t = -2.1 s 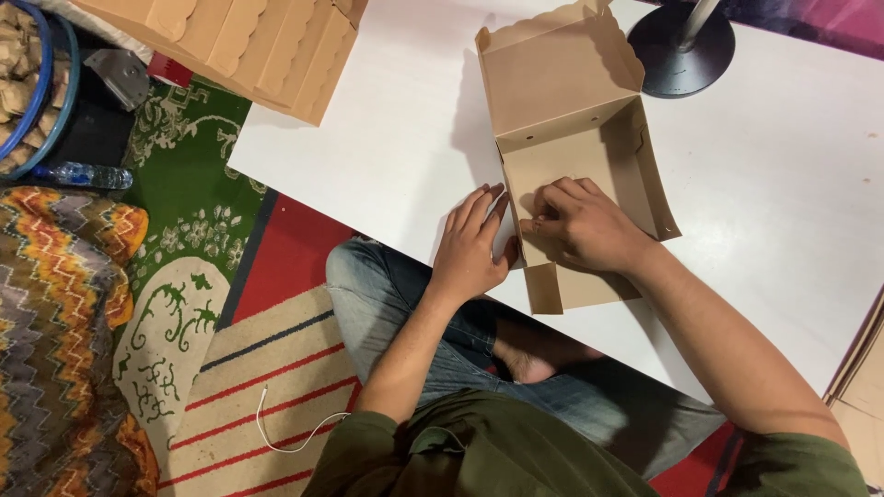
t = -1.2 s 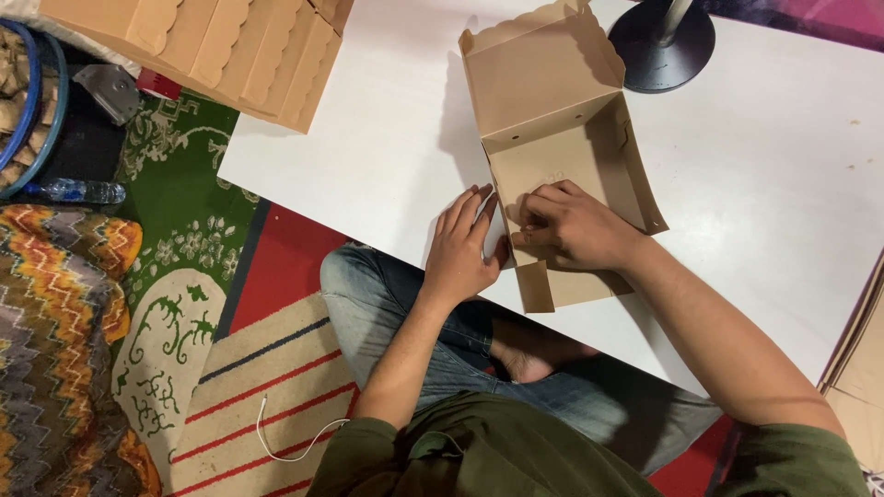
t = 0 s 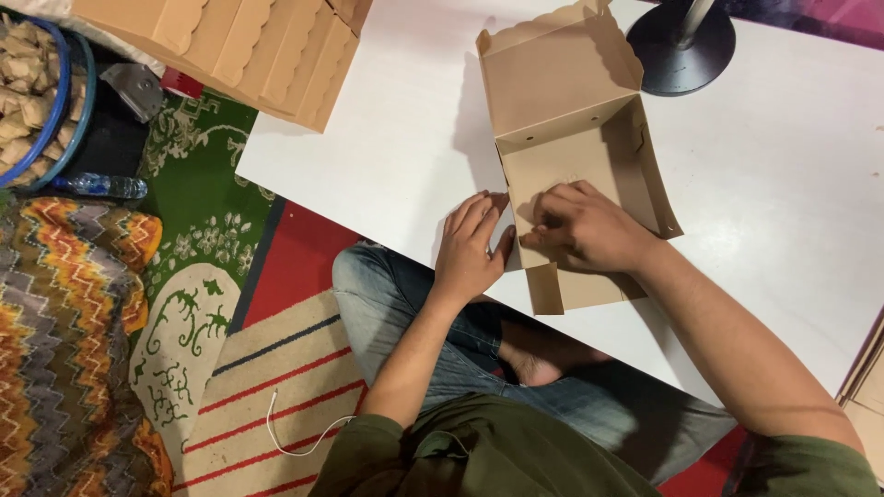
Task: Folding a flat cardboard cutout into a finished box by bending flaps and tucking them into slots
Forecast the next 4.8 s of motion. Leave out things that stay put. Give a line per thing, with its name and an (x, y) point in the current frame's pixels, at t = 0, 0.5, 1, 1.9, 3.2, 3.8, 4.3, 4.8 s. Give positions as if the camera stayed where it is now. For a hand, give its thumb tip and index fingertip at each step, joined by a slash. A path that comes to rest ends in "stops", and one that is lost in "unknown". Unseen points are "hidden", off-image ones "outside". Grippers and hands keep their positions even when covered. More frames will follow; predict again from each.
left hand: (511, 229)/(502, 210) (493, 231)/(510, 232) (495, 228)/(512, 214) (508, 232)/(516, 223) (528, 244)/(492, 192) (484, 207)/(465, 167) (471, 183)/(467, 147) (474, 239)/(488, 196)
right hand: (547, 242)/(539, 243) (550, 236)/(539, 223) (551, 240)/(542, 229) (548, 231)/(543, 225) (557, 234)/(539, 229) (560, 234)/(540, 229) (554, 224)/(539, 223) (554, 220)/(541, 219)

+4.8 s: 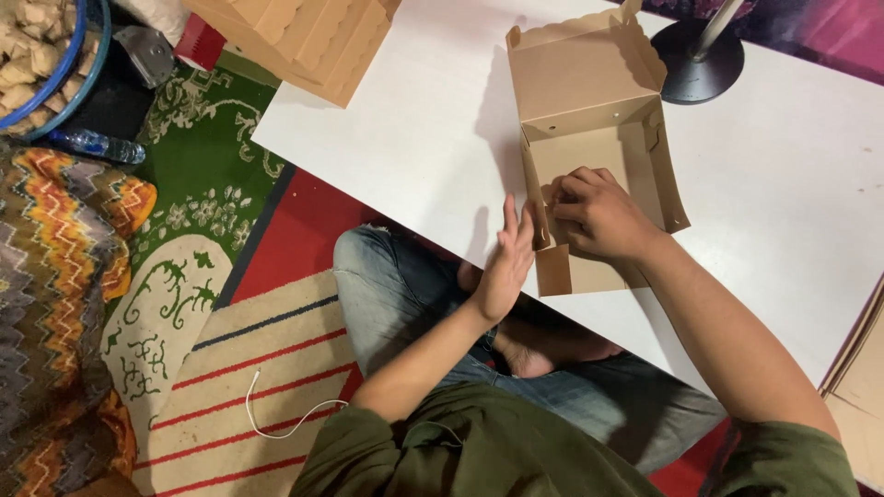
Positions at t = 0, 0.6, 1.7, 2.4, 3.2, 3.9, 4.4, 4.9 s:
brown cardboard box with open lid: (594, 145) (597, 144) (564, 139) (560, 141) (560, 139) stops
left hand: (496, 226)/(507, 190) (572, 315)/(522, 224) (466, 231)/(403, 185) (564, 274)/(555, 226) (575, 277)/(550, 272) (575, 274)/(554, 271) (574, 274)/(549, 270) (579, 280)/(552, 273)
right hand: (566, 221)/(553, 220) (563, 215)/(554, 210) (602, 214)/(630, 220) (596, 221)/(626, 239) stops

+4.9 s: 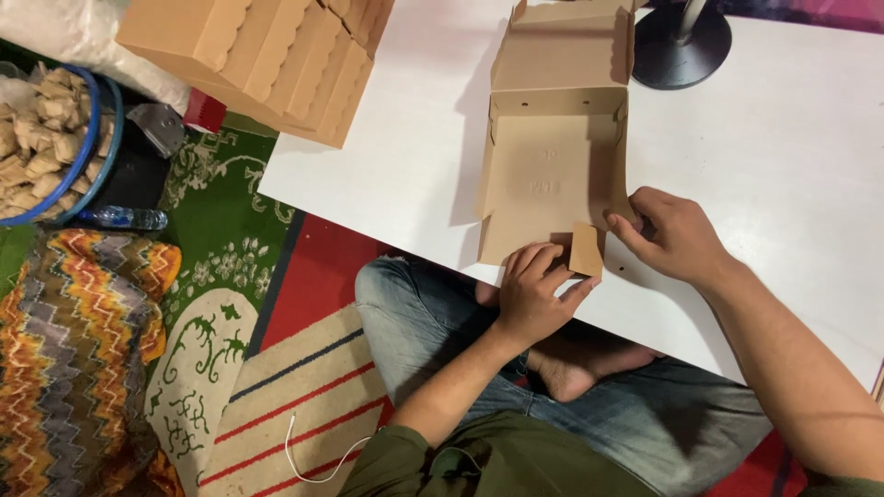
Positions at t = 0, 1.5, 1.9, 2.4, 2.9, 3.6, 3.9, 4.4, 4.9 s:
brown cardboard box with open lid: (557, 135) (576, 109) (569, 109) (563, 114) (566, 121) (566, 118) (565, 117) (566, 113) (572, 103)
left hand: (600, 278)/(571, 275) (595, 215)/(598, 187) (530, 208)/(506, 163) (530, 211)/(506, 171) (512, 209)/(505, 171) (516, 209)/(504, 189) (515, 206)/(500, 192) (529, 202)/(520, 204) (636, 190)/(610, 193)
right hand: (610, 222)/(638, 228) (623, 217)/(645, 225) (630, 212)/(639, 155) (617, 221)/(617, 180) (614, 213)/(629, 178) (621, 210)/(635, 192) (625, 208)/(638, 193) (613, 221)/(619, 206) (624, 219)/(640, 167)

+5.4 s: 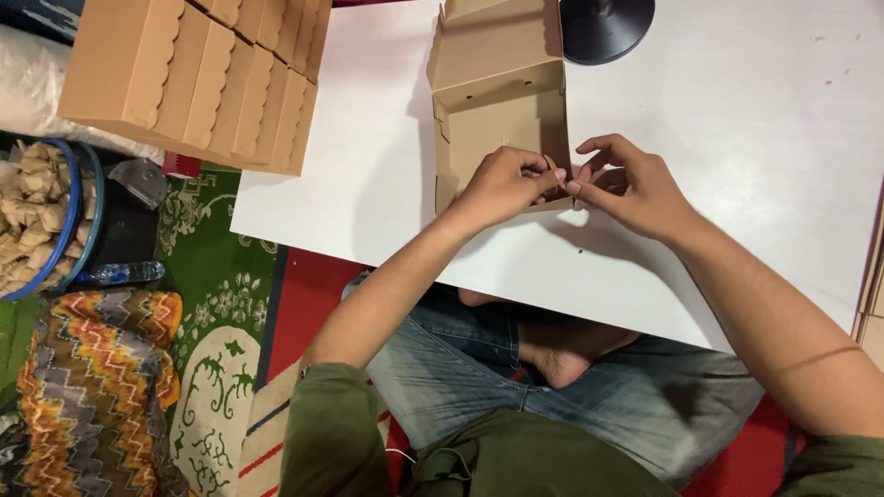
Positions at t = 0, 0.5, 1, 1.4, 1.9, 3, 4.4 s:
right hand: (574, 191)/(581, 153) (594, 182)/(590, 151) (583, 184)/(586, 152) (590, 182)/(590, 151) (593, 183)/(591, 152) (579, 179)/(593, 152) (582, 171)/(586, 159)

